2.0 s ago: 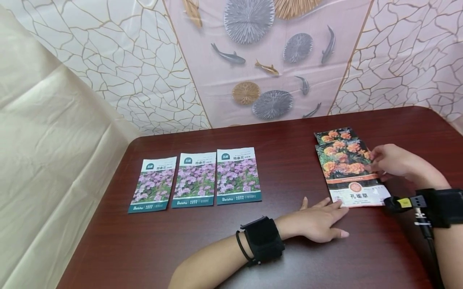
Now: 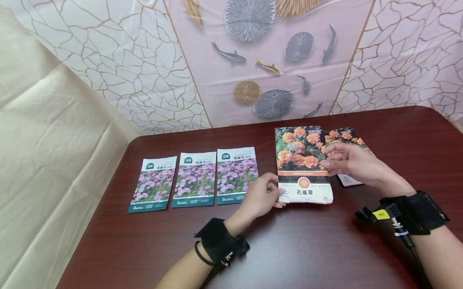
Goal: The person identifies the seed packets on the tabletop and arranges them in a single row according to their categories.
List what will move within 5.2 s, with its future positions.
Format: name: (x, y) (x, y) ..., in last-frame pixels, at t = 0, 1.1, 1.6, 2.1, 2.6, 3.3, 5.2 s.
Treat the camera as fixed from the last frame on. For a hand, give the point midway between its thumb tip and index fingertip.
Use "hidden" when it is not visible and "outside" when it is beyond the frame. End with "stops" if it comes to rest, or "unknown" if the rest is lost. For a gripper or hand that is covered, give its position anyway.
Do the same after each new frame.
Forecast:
orange marigold seed packet: (303, 165) (290, 165) (288, 169) stops
left hand: (286, 185) (276, 179) (274, 181) (276, 182) (286, 189) unknown
right hand: (326, 158) (314, 171) (312, 173) (314, 175) stops

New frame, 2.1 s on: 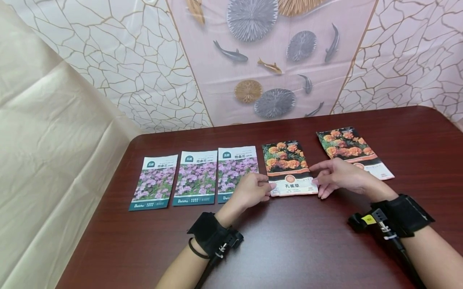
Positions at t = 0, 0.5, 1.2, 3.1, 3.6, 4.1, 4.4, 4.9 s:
orange marigold seed packet: (353, 154) (353, 154) (353, 154) (353, 154) (353, 154) (352, 153) (349, 151) (342, 162)
left hand: (277, 181) (288, 188) unknown

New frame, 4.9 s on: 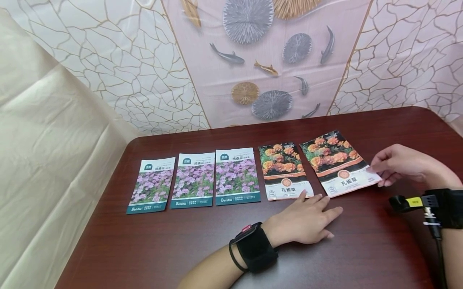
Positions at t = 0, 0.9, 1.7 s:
right hand: (370, 172) (368, 182) (366, 183)

